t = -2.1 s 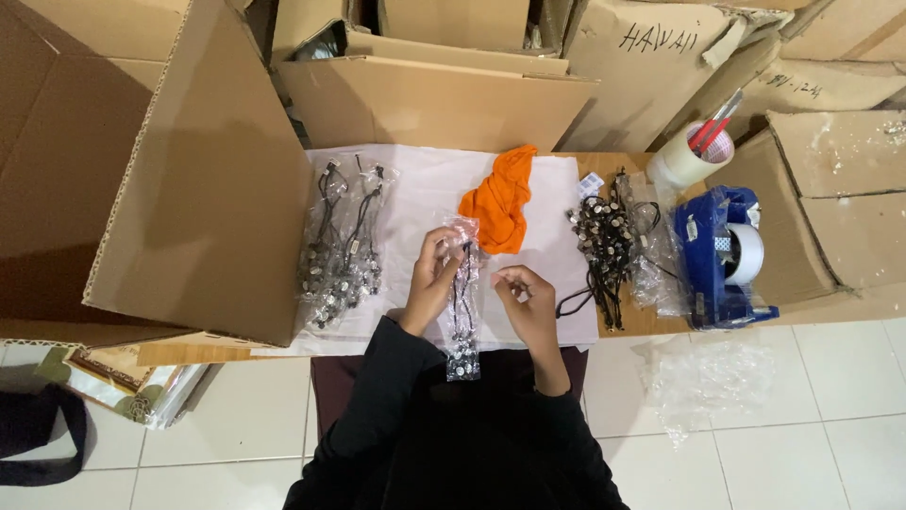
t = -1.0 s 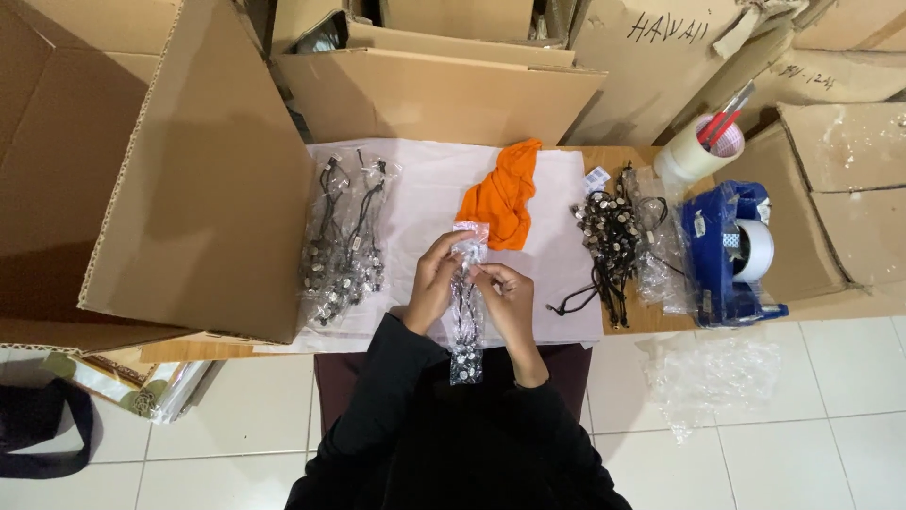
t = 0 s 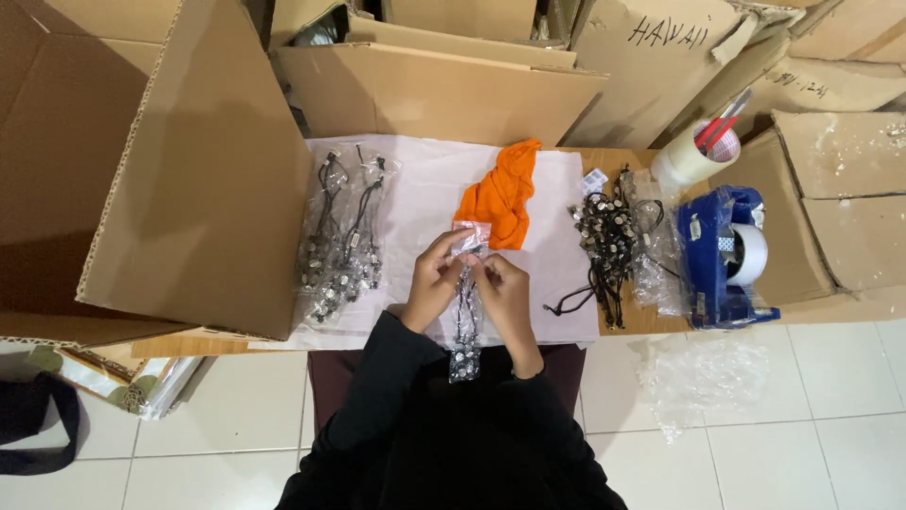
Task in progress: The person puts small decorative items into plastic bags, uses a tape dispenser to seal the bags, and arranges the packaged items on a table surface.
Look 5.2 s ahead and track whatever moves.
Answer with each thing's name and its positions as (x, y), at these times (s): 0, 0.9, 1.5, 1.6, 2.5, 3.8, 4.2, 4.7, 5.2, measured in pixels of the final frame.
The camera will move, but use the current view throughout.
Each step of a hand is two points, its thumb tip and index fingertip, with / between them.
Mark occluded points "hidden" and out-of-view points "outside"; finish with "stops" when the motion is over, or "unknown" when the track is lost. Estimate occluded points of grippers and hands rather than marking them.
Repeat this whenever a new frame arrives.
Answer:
necklace in clear plastic bag: (466, 303) (379, 253) (359, 245) stops
black cord necklace with metal beads: hidden hidden hidden hidden (649, 251) (518, 201) (516, 204) (520, 186) (523, 188)
left hand: (463, 258)/(472, 232) (394, 234)/(398, 220) (437, 228)/(443, 223) (440, 222)/(448, 219) (441, 233)/(446, 229) (527, 248)/(529, 230) (488, 218)/(497, 209) (486, 219)/(496, 212) (488, 222)/(494, 218)
right hand: (471, 262)/(473, 278) (373, 242)/(379, 225) (413, 275)/(415, 228) (482, 253)/(489, 212) (659, 245)/(664, 244) (548, 208)/(554, 169) (500, 221)/(510, 193) (494, 218)/(490, 212) (499, 215)/(495, 214)

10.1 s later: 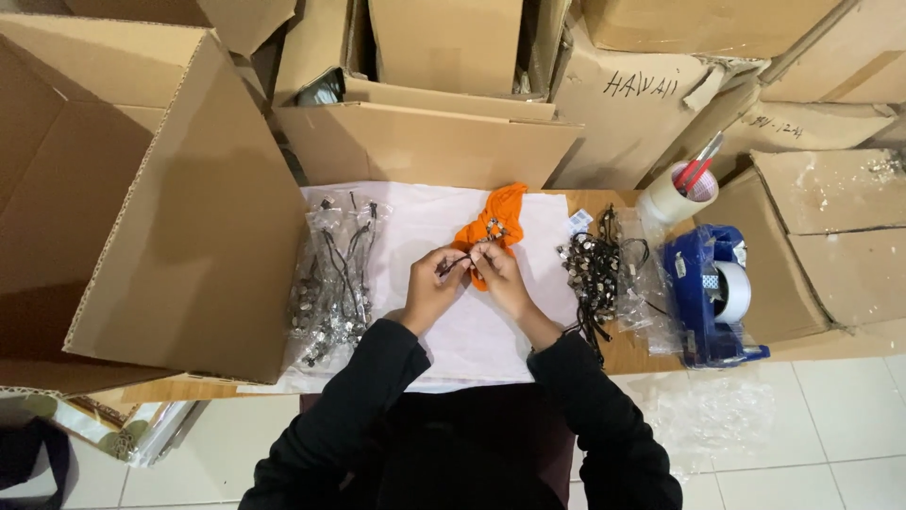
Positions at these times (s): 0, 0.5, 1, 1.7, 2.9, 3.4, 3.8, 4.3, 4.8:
left hand: (470, 262)/(466, 256) (467, 261)/(469, 256) (468, 260)/(468, 253) (473, 262)/(469, 255) (466, 255)/(476, 253) (468, 258)/(475, 252) (468, 255)/(473, 250) (464, 256)/(471, 254) (448, 247)/(455, 240)
right hand: (475, 251)/(470, 254) (473, 252)/(468, 258) (474, 251)/(468, 258) (477, 252)/(471, 255) (476, 257)/(476, 256) (477, 256)/(477, 249) (468, 261)/(470, 252) (465, 262)/(472, 250) (496, 240)/(494, 232)

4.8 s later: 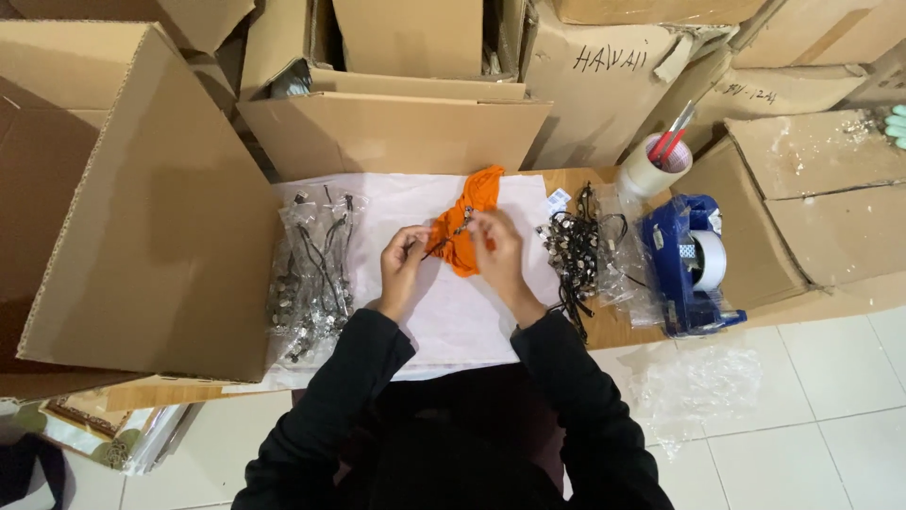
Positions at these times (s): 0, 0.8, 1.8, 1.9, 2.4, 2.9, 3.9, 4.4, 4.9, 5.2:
black cord necklace with metal beads: (462, 222) (443, 250) (454, 293) (481, 270) (476, 292) (439, 246) (482, 261) (429, 249) (474, 256) (479, 258)
orange cloth: (469, 217) (469, 217) (430, 252) (420, 259) (444, 244) (458, 230) (434, 256) (458, 240) (430, 259) (431, 248)
left hand: (424, 234)/(431, 226) (302, 254)/(314, 254) (425, 240)/(430, 242) (416, 242)/(422, 251) (421, 246)/(431, 236) (420, 242)/(408, 220) (417, 244)/(412, 225) (407, 237)/(404, 228) (419, 242)/(417, 218) (449, 262)/(429, 221)
right hand: (472, 224)/(470, 216) (587, 221)/(589, 210) (433, 244)/(435, 235) (412, 245)/(415, 237) (449, 216)/(455, 204) (469, 201)/(470, 190) (422, 229)/(421, 225) (471, 203)/(472, 194) (429, 227)/(428, 213) (429, 227)/(426, 215)

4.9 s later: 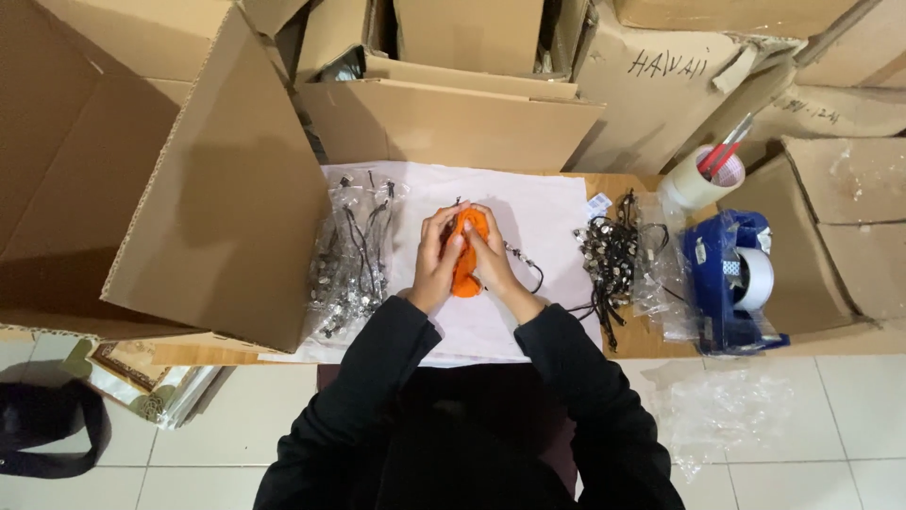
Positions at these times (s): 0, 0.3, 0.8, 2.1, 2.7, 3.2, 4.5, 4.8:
black cord necklace with metal beads: (512, 252) (516, 254) (513, 254) (505, 246) (498, 254) (470, 243) (448, 261) (454, 238)
orange cloth: (467, 251) (470, 240) (468, 260) (460, 263) (457, 279) (485, 227) (470, 284) (467, 271)
left hand: (460, 232)/(461, 208) (487, 256)/(471, 212) (457, 230)/(459, 221) (437, 222)/(439, 220) (379, 211)/(377, 206) (448, 222)/(447, 216) (363, 212)/(358, 212) (391, 206)/(425, 195)
right hand: (469, 219)/(469, 205) (470, 219)/(468, 207) (462, 229)/(457, 233) (450, 239)/(449, 236) (438, 263)/(444, 260) (494, 220)/(496, 207) (453, 266)/(452, 256) (455, 241)/(461, 236)

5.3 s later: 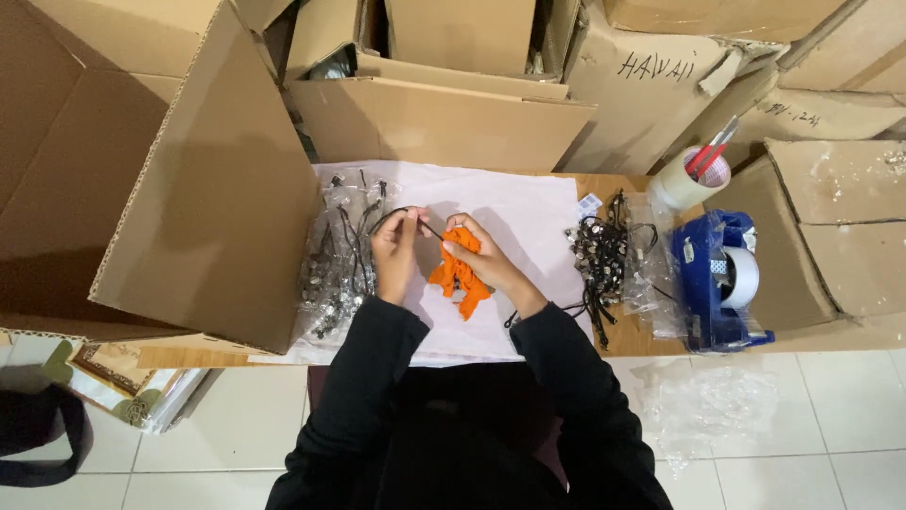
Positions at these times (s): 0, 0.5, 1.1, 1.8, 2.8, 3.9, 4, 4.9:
black cord necklace with metal beads: (444, 244) (444, 239) (434, 229) (432, 230) (424, 225) (453, 228) (438, 227) (431, 234)
orange cloth: (460, 269) (461, 267) (463, 260) (465, 263) (452, 253) (464, 252) (461, 251) (450, 263)
left hand: (411, 210)/(423, 213) (412, 211)/(422, 202) (444, 222)/(451, 240) (443, 224)/(444, 243) (428, 218)/(438, 234) (448, 225)/(452, 240) (437, 220)/(443, 235) (423, 216)/(435, 229)
right hand: (445, 245)/(448, 232) (445, 237)/(449, 229) (451, 227)/(450, 221) (446, 235)/(446, 225) (438, 245)/(435, 212) (463, 210)/(468, 221) (443, 226)/(453, 220) (426, 245)/(430, 238)

